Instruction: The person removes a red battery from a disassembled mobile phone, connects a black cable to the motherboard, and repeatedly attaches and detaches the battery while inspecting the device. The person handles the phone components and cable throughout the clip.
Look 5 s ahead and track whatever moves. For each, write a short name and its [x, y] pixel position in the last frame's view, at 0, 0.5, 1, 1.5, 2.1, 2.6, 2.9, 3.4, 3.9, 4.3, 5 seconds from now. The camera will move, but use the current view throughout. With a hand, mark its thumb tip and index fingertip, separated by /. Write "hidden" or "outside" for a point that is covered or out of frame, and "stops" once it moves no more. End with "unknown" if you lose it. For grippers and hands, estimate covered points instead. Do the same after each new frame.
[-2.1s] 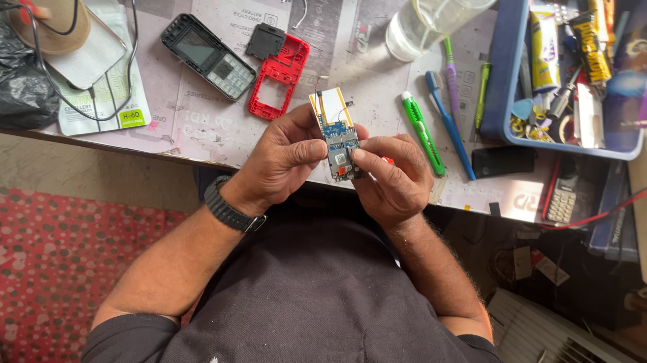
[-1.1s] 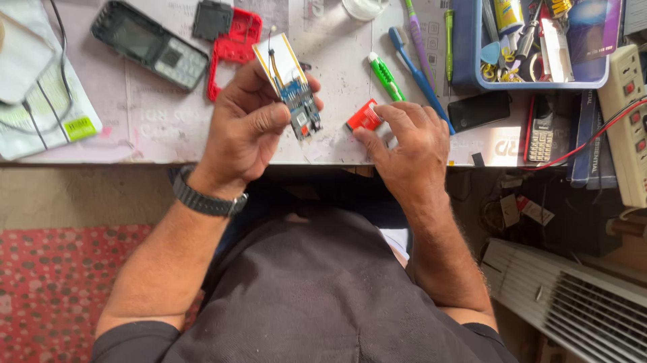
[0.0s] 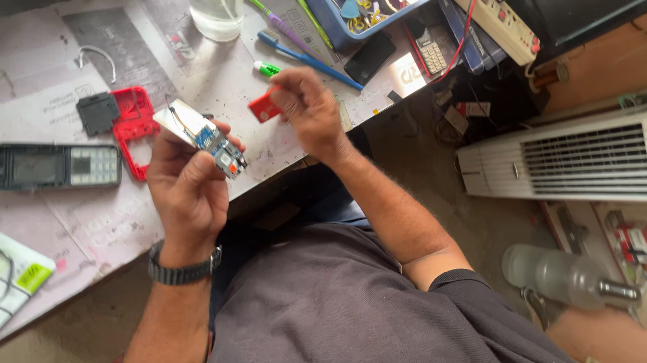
phone motherboard with screen: [205, 139] [216, 133] [219, 129] [227, 121] [248, 118] [258, 112] [259, 112] [269, 113] [262, 115] [260, 105] [250, 98]
red phone battery: [267, 106] [300, 83] [302, 89] [310, 83] [303, 92] [286, 91] [288, 95] [291, 94] [278, 101] [277, 95] [272, 93]
left hand: [207, 156]/[198, 129] [213, 143]/[205, 124] [215, 142]/[208, 121] [223, 132]/[217, 107] [244, 129]/[242, 107] [251, 122]/[252, 103] [251, 123]/[253, 105] [264, 125]/[265, 111] [252, 112]/[265, 107] [265, 123]/[265, 101] [269, 120]/[246, 91]
right hand: [270, 89]/[270, 75] [305, 67]/[291, 43] [304, 69]/[292, 55] [318, 69]/[307, 49] [310, 79]/[304, 59] [291, 75]/[287, 61] [297, 76]/[288, 69] [300, 84]/[292, 67] [283, 100]/[279, 80] [285, 113]/[278, 87] [280, 122]/[271, 87]

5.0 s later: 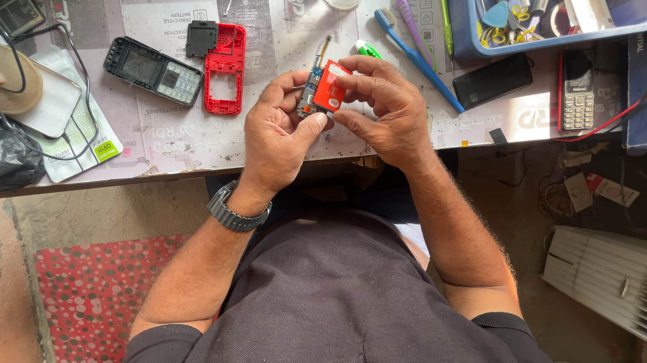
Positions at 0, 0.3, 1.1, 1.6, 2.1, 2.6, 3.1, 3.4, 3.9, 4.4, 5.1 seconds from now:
phone motherboard with screen: [312, 83] [316, 88] [325, 119] [323, 120] [324, 123] [323, 127] [322, 130] [322, 136] stops
red phone battery: [332, 87] [334, 88] [339, 100] [338, 102] [339, 105] [337, 111] [333, 113] [334, 116] stops
left hand: [320, 112]/[312, 74] [322, 116]/[317, 72] [331, 128]/[329, 88] [331, 131]/[323, 92] [331, 135]/[322, 93] [330, 140]/[324, 104] [330, 143]/[322, 107] stops
right hand: [332, 118]/[337, 79] [333, 120]/[343, 74] [345, 132]/[349, 95] [344, 131]/[348, 100] [346, 136]/[351, 101] [349, 134]/[349, 104] [347, 136]/[347, 105] [346, 139]/[348, 110] [347, 141]/[349, 110] [338, 155]/[347, 109] [338, 150]/[349, 111]

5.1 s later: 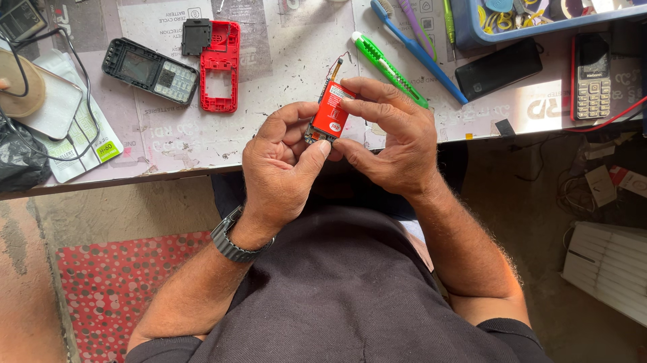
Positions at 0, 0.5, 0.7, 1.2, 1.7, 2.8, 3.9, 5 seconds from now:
phone motherboard with screen: [316, 132] [318, 129] [320, 128] [323, 111] [327, 109] [316, 101] [310, 92] [325, 85]
red phone battery: [333, 110] [335, 108] [336, 107] [338, 107] [343, 106] [330, 104] [323, 97] [331, 91]
left hand: [324, 142]/[315, 104] [322, 138]/[315, 103] [320, 136]/[317, 104] [323, 132]/[315, 99] [331, 126]/[316, 93] [320, 119]/[299, 86] [315, 111]/[292, 81] [323, 106]/[315, 94]
right hand: [333, 145]/[342, 104] [335, 139]/[349, 100] [339, 135]/[354, 99] [341, 134]/[359, 101] [343, 132]/[362, 100] [342, 134]/[361, 98] [345, 112]/[354, 96] [344, 92]/[374, 70]

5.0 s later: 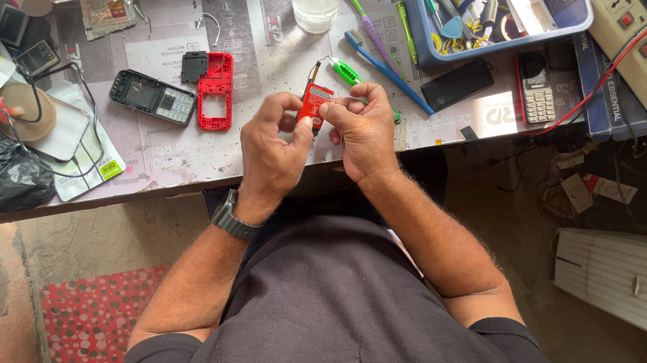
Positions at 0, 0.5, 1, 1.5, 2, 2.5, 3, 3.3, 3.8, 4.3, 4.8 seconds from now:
phone motherboard with screen: [309, 101] [310, 90] [308, 89] [312, 104] [326, 92] [304, 100] [285, 88] [277, 86] [287, 98] [287, 100] [289, 104]
red phone battery: [314, 106] [317, 100] [312, 98] [310, 102] [309, 96] [292, 92] [270, 83] [260, 84] [267, 95] [268, 98] [271, 103]
left hand: [308, 118]/[301, 109] [324, 118]/[311, 108] [317, 114]/[309, 113] [321, 113]/[306, 115] [313, 107]/[307, 112] [284, 107]/[290, 112] [264, 103]/[276, 102] [257, 106]/[270, 101] [272, 119]/[278, 111] [272, 121]/[278, 113] [273, 124]/[278, 116]
right hand: [326, 107]/[351, 88] [323, 105]/[351, 89] [322, 105]/[349, 88] [331, 110]/[348, 90] [351, 103]/[363, 73] [341, 103]/[347, 92] [319, 119]/[316, 126] [312, 120]/[313, 121] [312, 120]/[310, 119] stops

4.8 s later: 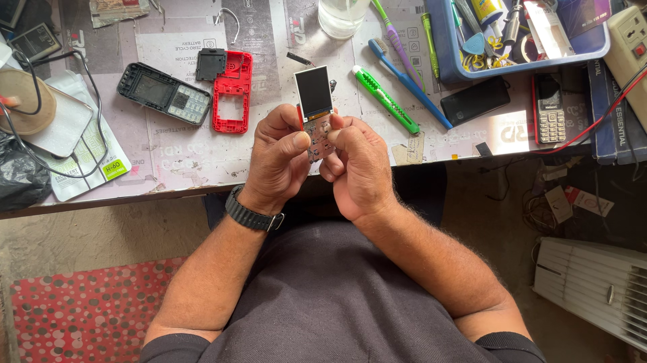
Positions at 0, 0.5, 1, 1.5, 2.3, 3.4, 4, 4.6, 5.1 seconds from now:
phone motherboard with screen: [316, 115] [315, 115] [314, 115] [312, 115] [314, 115] [314, 103] outside outside outside
red phone battery: [300, 114] [298, 114] [297, 114] [296, 113] [297, 113] [296, 103] outside outside outside
left hand: [302, 136]/[305, 127] [300, 134]/[305, 129] [300, 134]/[308, 126] [297, 135]/[307, 126] [299, 133]/[307, 126] [297, 127]/[306, 115] outside outside outside
right hand: [335, 132]/[331, 130] [334, 131]/[328, 131] [333, 131]/[329, 132] [332, 131]/[326, 130] [333, 133]/[328, 130] [333, 123]/[328, 118] outside outside outside

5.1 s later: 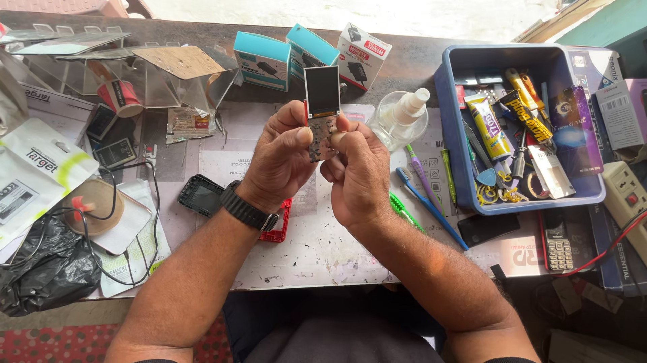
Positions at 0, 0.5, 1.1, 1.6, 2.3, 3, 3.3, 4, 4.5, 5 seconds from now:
phone motherboard with screen: [323, 114] [314, 104] [315, 102] [317, 106] [325, 114] [320, 115] [317, 112] [317, 114] [321, 116] [322, 117]
red phone battery: [306, 111] [296, 102] [298, 97] [300, 102] [309, 109] [303, 109] [301, 108] [301, 110] [305, 113] [305, 116]
left hand: [307, 131]/[314, 122] [297, 124]/[307, 115] [294, 118]/[308, 112] [298, 123]/[307, 118] [304, 129]/[308, 123] [302, 127]/[308, 118] [298, 125]/[307, 119] [300, 127]/[309, 120] [304, 133]/[308, 122] [308, 134]/[312, 123]
right hand: [340, 135]/[335, 131] [328, 138]/[326, 134] [330, 148]/[322, 137] [325, 144]/[320, 133] [326, 144]/[321, 124] [325, 145]/[324, 138] [326, 148]/[320, 139] [338, 134]/[325, 139] [337, 131]/[325, 138] [338, 126]/[323, 125]

